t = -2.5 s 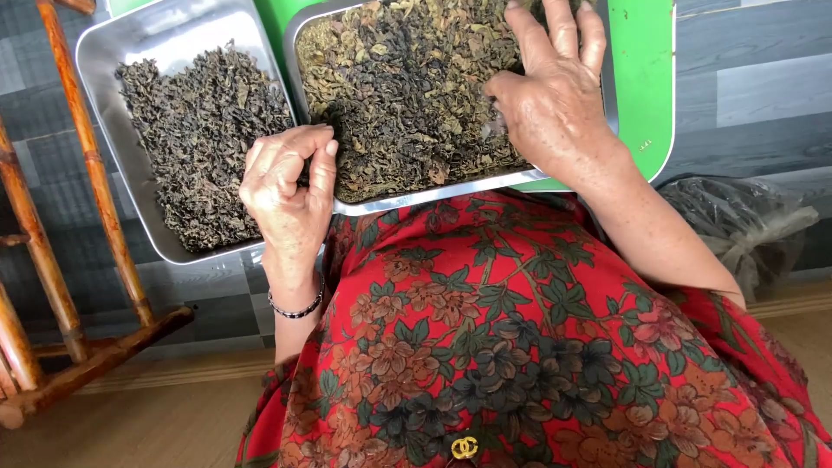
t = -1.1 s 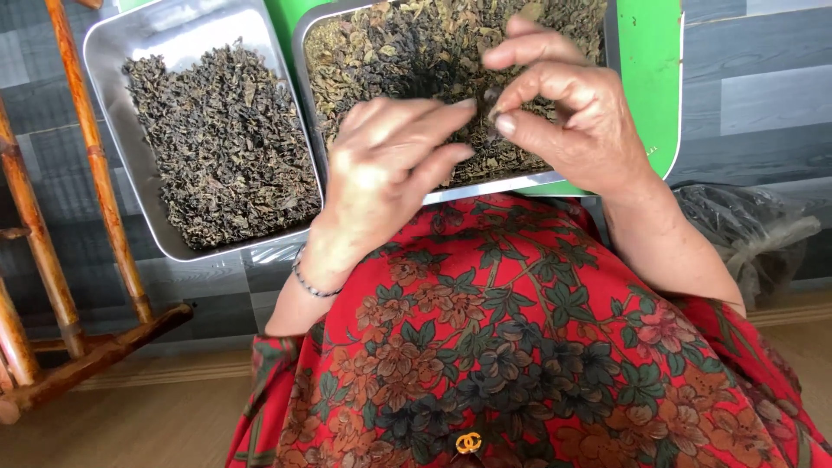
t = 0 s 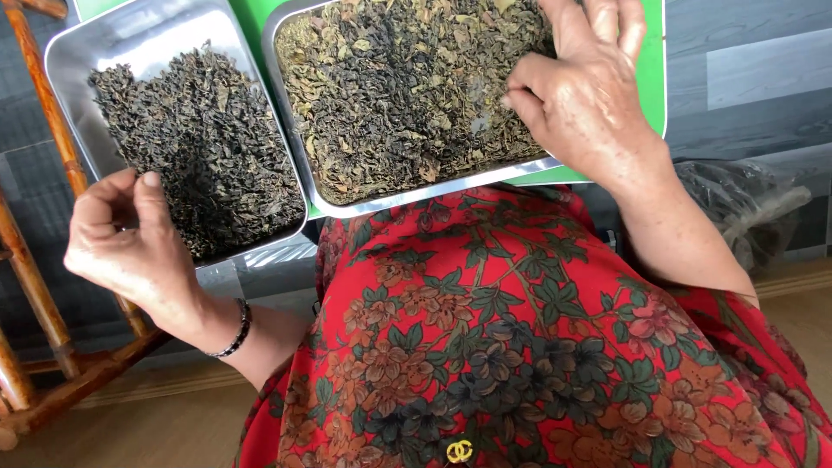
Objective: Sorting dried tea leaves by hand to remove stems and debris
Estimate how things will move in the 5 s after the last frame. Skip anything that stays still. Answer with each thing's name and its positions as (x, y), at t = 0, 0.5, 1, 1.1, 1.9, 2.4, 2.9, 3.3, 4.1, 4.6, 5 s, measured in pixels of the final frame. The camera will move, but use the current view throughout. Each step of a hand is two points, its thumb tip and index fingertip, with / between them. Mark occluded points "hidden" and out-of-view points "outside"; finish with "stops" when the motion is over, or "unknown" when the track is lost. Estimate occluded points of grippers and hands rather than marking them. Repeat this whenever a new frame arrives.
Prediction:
left hand: (146, 167)/(137, 181) (169, 168)/(164, 166) (184, 150)/(181, 157) (188, 150)/(186, 159) (229, 144)/(228, 153) (118, 165)/(115, 170) (247, 138)/(246, 137) (423, 98)/(417, 69) (468, 82)/(460, 85) (454, 71)/(444, 60) (419, 94)/(426, 97)
right hand: (510, 92)/(520, 88) (516, 64)/(512, 59) (505, 66)/(488, 78) (498, 72)/(503, 79) (509, 27)/(490, 40) (266, 131)/(262, 133) unknown

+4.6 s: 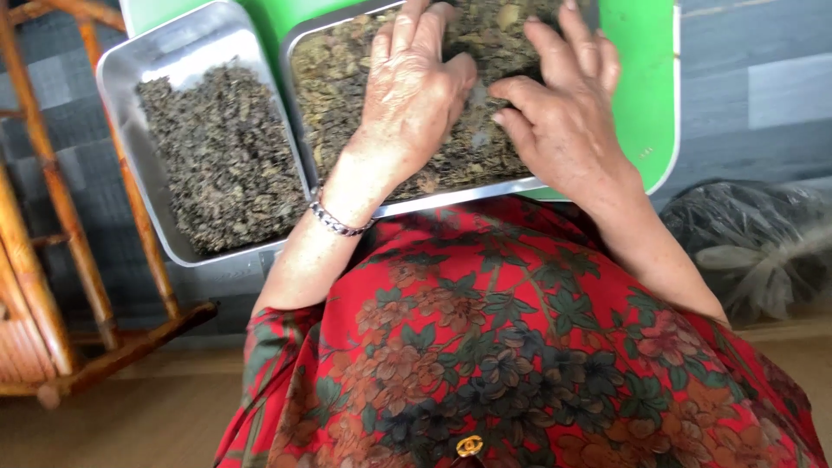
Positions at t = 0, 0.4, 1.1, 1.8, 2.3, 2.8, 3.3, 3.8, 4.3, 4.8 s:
small dried tea leaf with stem: hidden hidden hidden hidden hidden (473, 86) (467, 99) (468, 101) (461, 104) (461, 104)
left hand: (462, 84)/(452, 74) (424, 106)/(429, 109) (427, 119)/(431, 106) (212, 145)/(201, 142) (193, 142)/(178, 134) (324, 109)/(319, 100) (473, 116)/(466, 85) (467, 113)/(466, 95) (454, 104)/(456, 96) (461, 111)/(460, 98)
right hand: (497, 115)/(495, 91) (475, 125)/(474, 103) (451, 143)/(454, 125) (455, 151)/(457, 122) (472, 90)/(472, 85) (480, 73)/(475, 68) (475, 94)/(480, 84) (472, 95)/(482, 83) (470, 98)/(478, 80) (456, 112)/(472, 70)

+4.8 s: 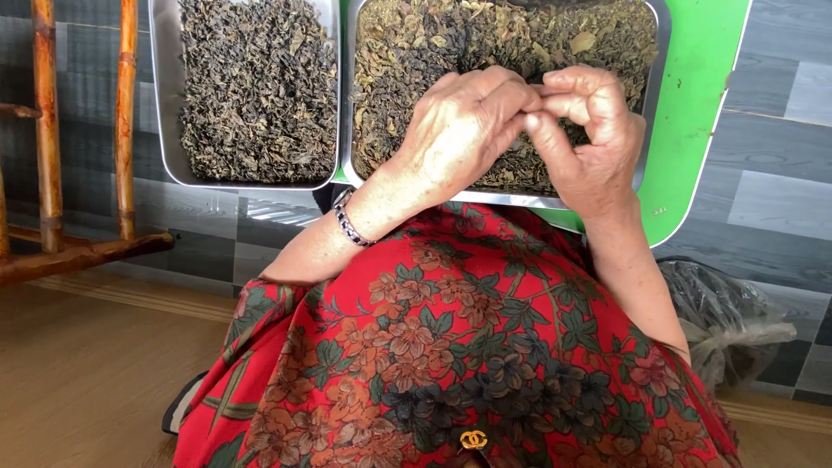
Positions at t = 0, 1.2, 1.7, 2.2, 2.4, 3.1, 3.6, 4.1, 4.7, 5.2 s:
left hand: (528, 116)/(531, 103) (528, 115)/(533, 102) (527, 123)/(530, 105) (519, 124)/(521, 114) (507, 119)/(508, 111) (450, 83)/(440, 79) (502, 136)/(504, 123) (518, 154)/(514, 133) (433, 94)/(442, 80) (280, 63)/(271, 55)
right hand: (525, 114)/(555, 80) (542, 105)/(536, 111) (545, 111)/(545, 122) (537, 113)/(543, 123) (539, 115)/(542, 131) (537, 114)/(548, 115) (508, 150)/(519, 126) (527, 133)/(526, 138) (563, 107)/(552, 123) (567, 97)/(575, 98)

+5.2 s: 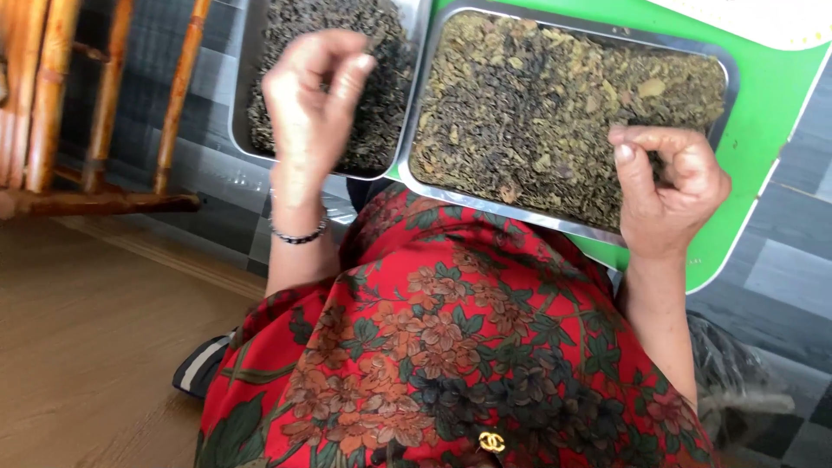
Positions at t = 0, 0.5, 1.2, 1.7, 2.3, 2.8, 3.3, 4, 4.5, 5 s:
olive-brown dried tea leaf: hidden hidden hidden hidden hidden (571, 92) (573, 117) (580, 126) (601, 124) hidden
left hand: (368, 58)/(361, 49) (520, 76)/(521, 98) (543, 109)/(550, 105) (549, 106)/(550, 103) (549, 98)/(551, 91) (559, 99)/(575, 83) (566, 111)/(580, 112) (564, 126)/(580, 112) (593, 141)/(592, 127) (429, 57)/(419, 57)
right hand: (626, 137)/(634, 139) (639, 134)/(653, 137) (620, 138)/(633, 142) (614, 138)/(628, 145) (608, 142)/(617, 142) (573, 137)/(593, 107) (571, 121)/(593, 93) (597, 119)/(616, 117) (610, 116)/(627, 118) (602, 155)/(604, 155)

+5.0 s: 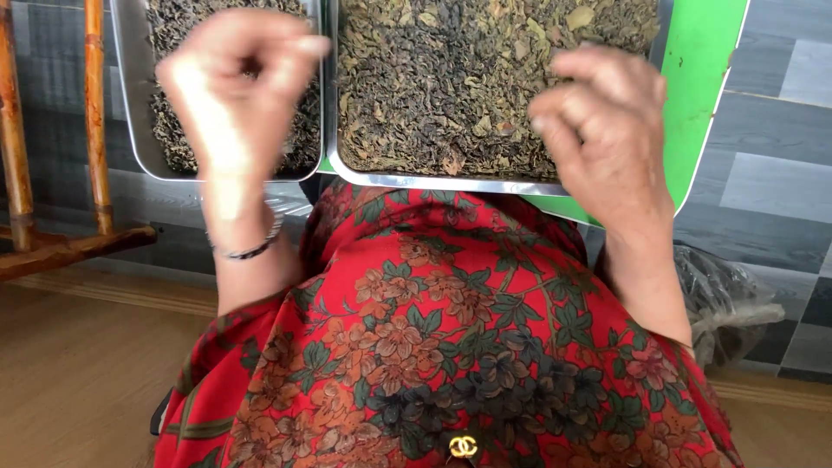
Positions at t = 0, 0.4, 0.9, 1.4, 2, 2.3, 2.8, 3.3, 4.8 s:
left hand: (319, 35)/(306, 37) (234, 44)/(229, 45) (277, 55)/(271, 52) (505, 134)/(511, 104) (469, 121)/(478, 103) (310, 69)/(299, 56) (206, 64)/(200, 68) (215, 66)/(205, 51) (508, 110)/(502, 100)
right hand: (536, 109)/(539, 108) (518, 152)/(511, 126) (510, 118)/(519, 114) (506, 113)/(504, 101) (493, 106)/(486, 100) (475, 126)/(483, 90) (486, 115)/(493, 110) (500, 119)/(504, 117) (546, 78)/(539, 71)

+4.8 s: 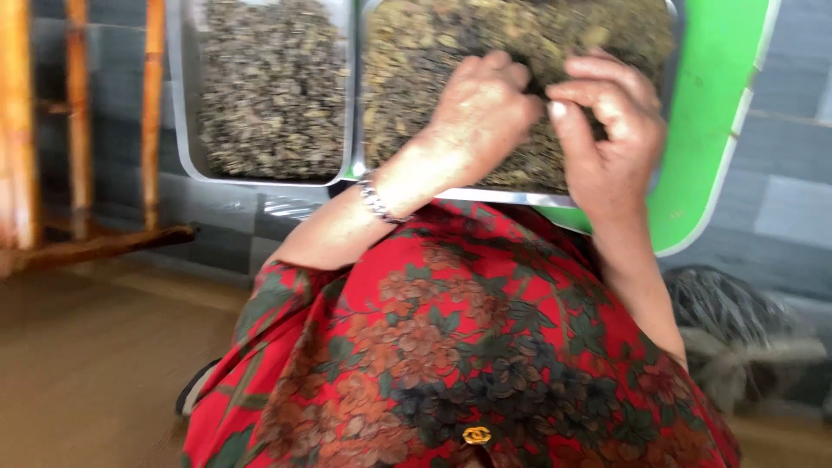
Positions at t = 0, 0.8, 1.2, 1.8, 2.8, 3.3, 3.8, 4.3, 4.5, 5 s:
small dark curled tea leaf: hidden hidden hidden (506, 94) (540, 125) hidden hidden hidden hidden hidden
left hand: (528, 127)/(522, 117) (532, 104)/(526, 108) (466, 52)/(474, 57) (499, 89)/(500, 100) (535, 131)/(532, 125) (329, 54)/(322, 64) (450, 96)/(450, 105) (565, 168)/(554, 170) (542, 143)/(545, 140) (530, 125)/(535, 117)
right hand: (561, 95)/(554, 89) (543, 100)/(545, 91) (555, 99)/(551, 94) (529, 122)/(541, 104) (539, 123)/(546, 120) (611, 102)/(616, 97) (616, 105)/(618, 97) (620, 108)/(620, 102) (617, 110)/(621, 102) (601, 115)/(604, 107)

